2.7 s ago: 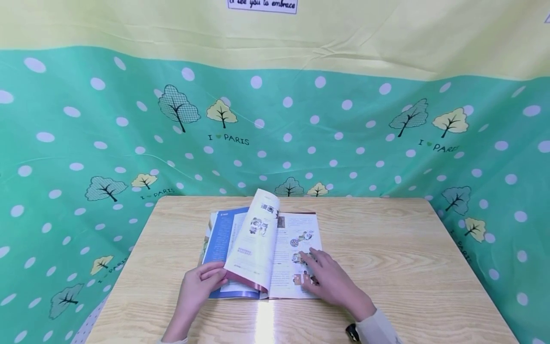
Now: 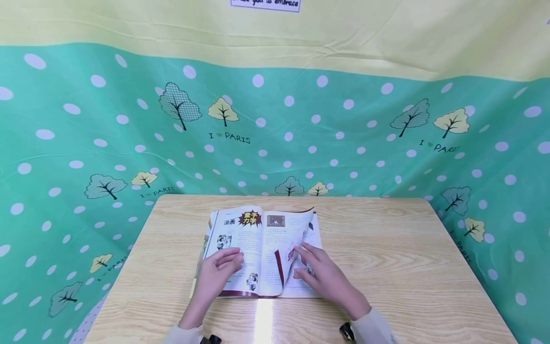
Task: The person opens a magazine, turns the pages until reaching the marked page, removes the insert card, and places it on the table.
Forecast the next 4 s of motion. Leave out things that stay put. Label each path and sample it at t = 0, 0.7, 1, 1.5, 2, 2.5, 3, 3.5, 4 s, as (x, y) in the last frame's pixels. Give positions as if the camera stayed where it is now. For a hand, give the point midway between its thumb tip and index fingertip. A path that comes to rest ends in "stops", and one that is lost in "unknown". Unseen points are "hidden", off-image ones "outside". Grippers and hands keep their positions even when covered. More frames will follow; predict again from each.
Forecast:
left hand: (237, 256) (259, 257) (254, 259) (226, 266) (203, 278) (194, 285) (191, 286) (190, 278) (211, 268)
right hand: (293, 262) (285, 262) (287, 262) (297, 268) (300, 284) (302, 283) (308, 270) (312, 262) (310, 265)

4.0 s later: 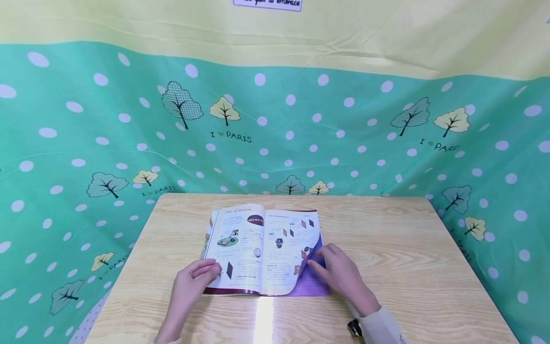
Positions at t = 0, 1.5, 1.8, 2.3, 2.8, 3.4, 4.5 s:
left hand: (212, 266) (262, 258) (248, 258) (213, 268) (196, 279) (189, 286) (188, 277)
right hand: (310, 263) (289, 260) (295, 263) (301, 273) (303, 284) (304, 282) (314, 268)

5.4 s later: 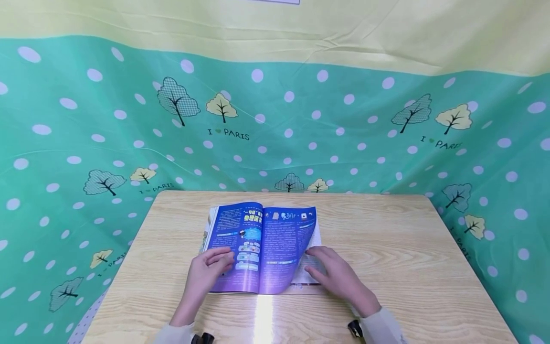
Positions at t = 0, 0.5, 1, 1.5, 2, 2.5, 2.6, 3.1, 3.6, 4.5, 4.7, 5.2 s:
left hand: (226, 255) (245, 251) (255, 259) (249, 259) (226, 263) (206, 271) (203, 272) (195, 274) (188, 271) (193, 265) (194, 264) (200, 262)
right hand: (303, 262) (289, 261) (284, 263) (288, 263) (297, 270) (301, 281) (301, 281) (300, 281) (301, 282) (303, 282) stops

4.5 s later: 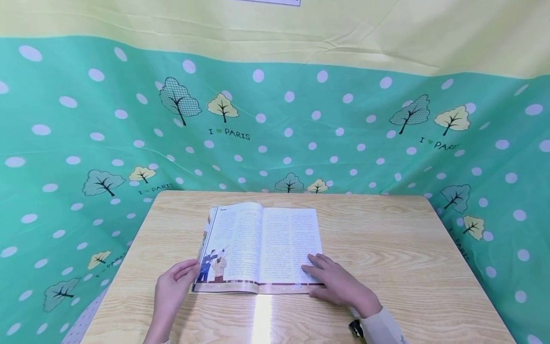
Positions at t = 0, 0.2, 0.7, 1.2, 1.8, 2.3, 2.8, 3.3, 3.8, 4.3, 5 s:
left hand: (193, 264) (194, 264) (200, 261) (207, 260) (224, 255) (250, 253) (262, 256) (259, 257) (257, 260) (214, 265) (192, 276)
right hand: (303, 281) (303, 281) (306, 280) (315, 268) (302, 261) (292, 263) (287, 264) (287, 264) (288, 266) (298, 277) (298, 282)

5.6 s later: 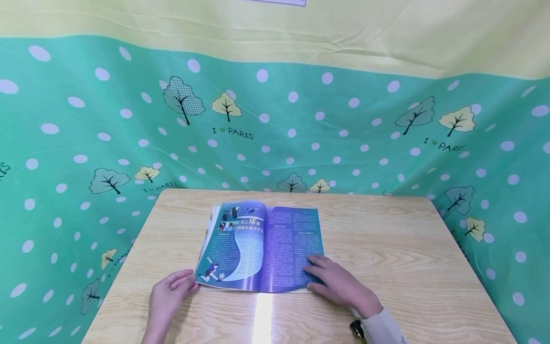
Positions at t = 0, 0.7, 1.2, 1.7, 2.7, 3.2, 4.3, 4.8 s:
left hand: (187, 277) (187, 269) (208, 258) (249, 257) (246, 259) (217, 262) (191, 268) (191, 263)
right hand: (303, 278) (318, 258) (308, 255) unknown

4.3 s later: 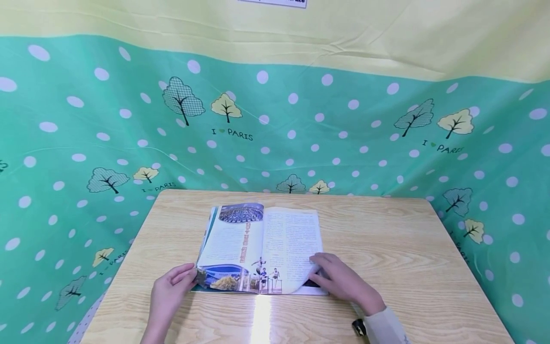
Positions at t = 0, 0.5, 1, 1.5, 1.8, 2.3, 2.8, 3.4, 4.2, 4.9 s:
left hand: (189, 269) (189, 264) (205, 260) (233, 255) (250, 259) (261, 265) (250, 265) (220, 269) (195, 276) (189, 279)
right hand: (308, 270) (314, 253) (307, 253) (298, 255) (292, 255) (284, 254) (289, 255) (300, 262) (300, 278) (301, 278)

